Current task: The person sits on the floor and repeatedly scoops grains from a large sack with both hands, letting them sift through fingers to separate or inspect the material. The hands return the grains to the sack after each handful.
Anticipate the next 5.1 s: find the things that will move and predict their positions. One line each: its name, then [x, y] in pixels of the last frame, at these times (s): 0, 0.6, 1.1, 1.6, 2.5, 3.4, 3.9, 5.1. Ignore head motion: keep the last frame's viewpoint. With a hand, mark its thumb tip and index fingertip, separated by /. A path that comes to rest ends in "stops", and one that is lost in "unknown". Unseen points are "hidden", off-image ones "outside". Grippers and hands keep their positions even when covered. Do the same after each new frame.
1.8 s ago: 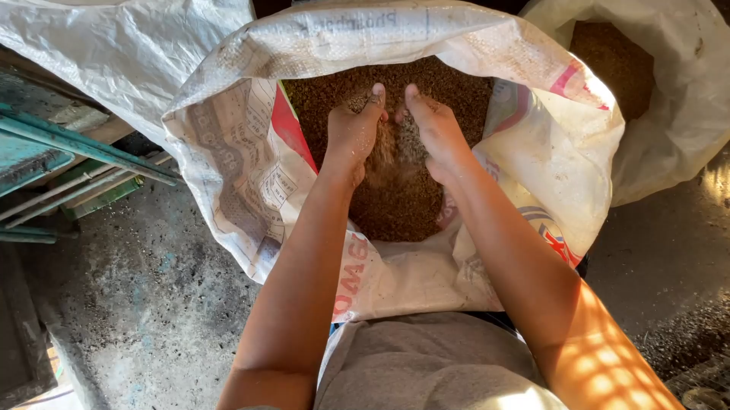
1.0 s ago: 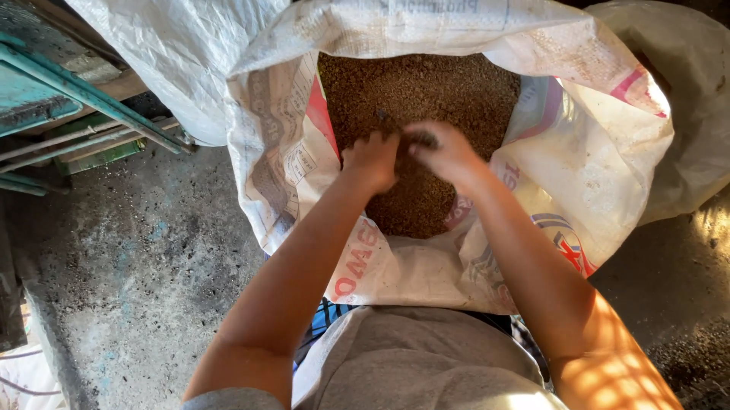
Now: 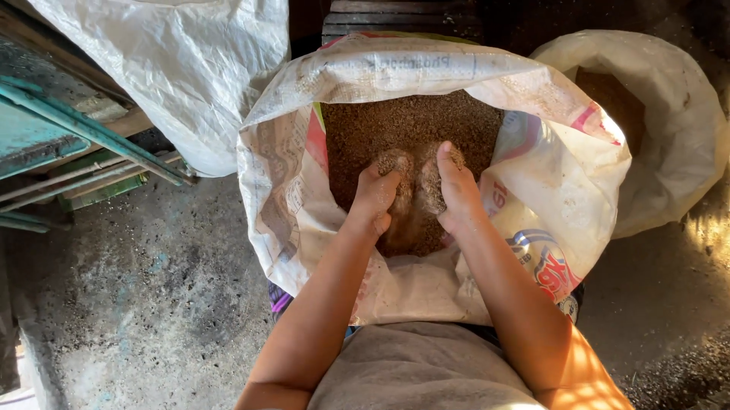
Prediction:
handful of brown grain: [411, 177] [426, 183] [424, 181] [419, 181] [412, 196] [417, 190] [421, 188] [406, 220]
left hand: [411, 163]/[383, 159] [406, 158]/[413, 168] [398, 159]/[381, 156] [382, 159]/[393, 164] [405, 175]/[398, 180] [405, 177]/[403, 177] [407, 181]/[386, 173] [387, 223]/[364, 209]
right hand: [442, 144]/[458, 170] [468, 155]/[445, 170] [466, 157]/[447, 171] [465, 152]/[443, 174] [402, 194]/[407, 168] [439, 182]/[428, 181] [446, 178]/[433, 182] [435, 228]/[444, 220]

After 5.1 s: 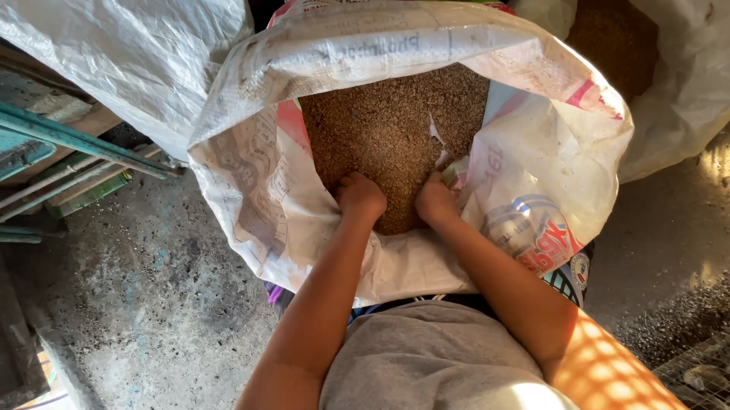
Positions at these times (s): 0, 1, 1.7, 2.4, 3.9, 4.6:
handful of brown grain: [397, 188] [406, 159] [392, 179] [385, 172] [405, 200] [406, 187]
left hand: [378, 193]/[353, 181] [398, 160]/[369, 153] [387, 175]/[389, 167] [395, 169]/[396, 168] [325, 133]/[372, 133] [404, 166]/[407, 164]
right hand: [428, 193]/[437, 183] [421, 166]/[413, 155] [420, 172]/[412, 165] [428, 159]/[419, 167] [393, 197]/[395, 195] [422, 145]/[433, 125]

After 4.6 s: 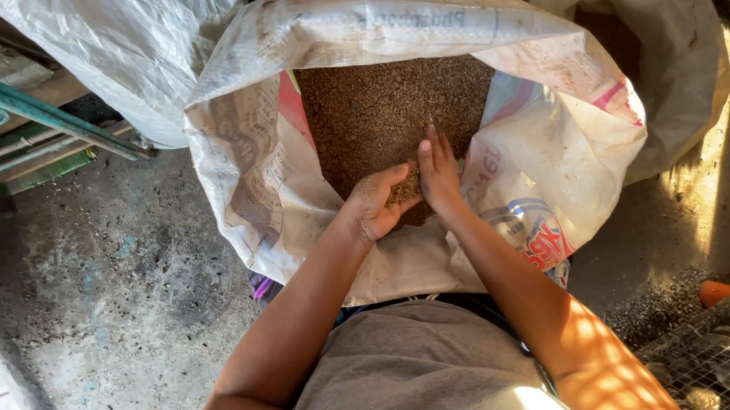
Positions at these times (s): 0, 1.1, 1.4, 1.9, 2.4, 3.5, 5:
handful of brown grain: [405, 186] [398, 193] [415, 187] [422, 187] [431, 182] [410, 174] [460, 190]
left hand: [405, 164]/[407, 162] [367, 174]/[370, 177] [375, 173]/[376, 179] [366, 173]/[375, 175] [375, 158]/[383, 164] [378, 160]/[387, 157] [391, 169]/[400, 172]
right hand: [424, 144]/[435, 125] [406, 191]/[401, 181] [419, 166]/[410, 176] [429, 176]/[414, 174] [436, 159]/[427, 168] [414, 174]/[405, 162] [457, 188]/[450, 179]

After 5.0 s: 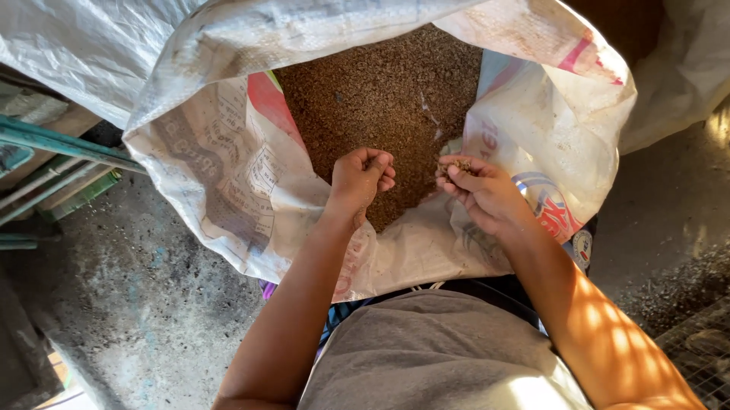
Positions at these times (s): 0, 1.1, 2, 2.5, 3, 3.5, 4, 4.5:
left hand: [380, 156]/[390, 158] [393, 157]/[398, 165] [392, 144]/[397, 172] [388, 138]/[403, 166] [380, 143]/[395, 154] [375, 149]/[386, 147] [379, 145]/[387, 150] [387, 143]/[401, 161]
right hand: [450, 168]/[443, 160] [447, 162]/[439, 158] [453, 162]/[444, 157] [450, 162]/[442, 157] [453, 161]/[445, 157] [447, 152]/[438, 147] [445, 146]/[430, 139] [447, 135]/[433, 158]

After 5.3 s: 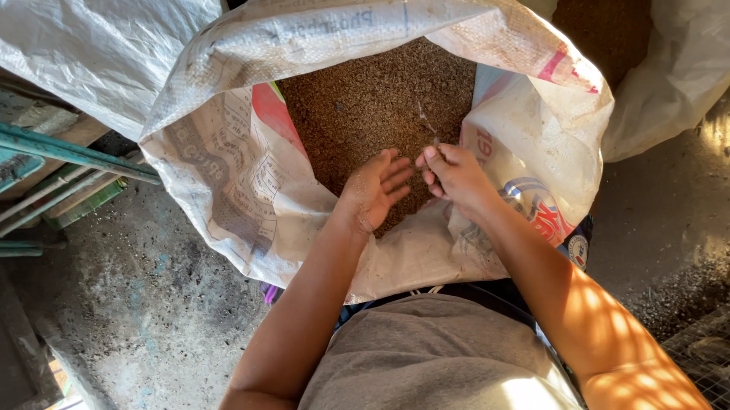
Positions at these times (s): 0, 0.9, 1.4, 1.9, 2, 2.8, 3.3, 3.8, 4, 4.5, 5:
handful of brown grain: [433, 166] [396, 177] [394, 174] [393, 176] [390, 173] [375, 170] [382, 180] [415, 170] [404, 178] [387, 195] [378, 196]
left hand: [386, 150]/[395, 150] [372, 144]/[408, 151] [359, 137]/[404, 147] [390, 154]/[406, 153] [390, 162]/[403, 158] [377, 159]/[384, 160] [367, 164]/[375, 155] [375, 173]/[390, 155] [393, 168]/[385, 175] [348, 200]/[348, 199] [353, 198]/[356, 204]
right hand: [429, 147]/[421, 163] [410, 169]/[416, 170] [412, 159]/[420, 162] [405, 164]/[405, 163] [409, 153]/[413, 157] [417, 155]/[410, 156] [395, 197]/[381, 181] [418, 163]/[410, 162] [415, 175]/[418, 183] [415, 204]/[420, 205] [364, 184]/[377, 190]

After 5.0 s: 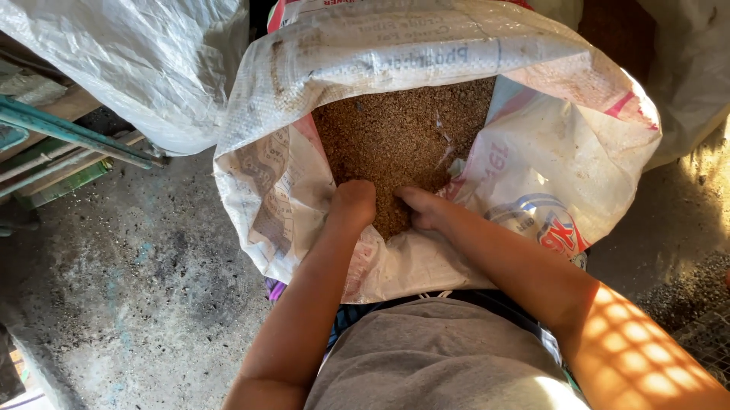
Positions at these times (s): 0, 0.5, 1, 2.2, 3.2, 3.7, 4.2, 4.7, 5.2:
handful of brown grain: [390, 199] [400, 174] [415, 169] [412, 155] [406, 152] [408, 160] [418, 189] [405, 199] [405, 204]
left hand: [363, 199]/[365, 206] [385, 184]/[367, 158] [425, 127]/[413, 140] [413, 158]/[419, 157] [418, 157]/[418, 150] [415, 160]/[421, 149] [411, 168]/[384, 202] [378, 210]/[378, 210] [389, 200]/[389, 201]
right hand: [381, 186]/[389, 193] [392, 174]/[391, 169] [440, 170]/[414, 157] [445, 151]/[434, 151] [444, 158]/[431, 152] [436, 166]/[428, 163] [445, 184]/[450, 195] [426, 209]/[429, 205] [411, 177]/[402, 187]

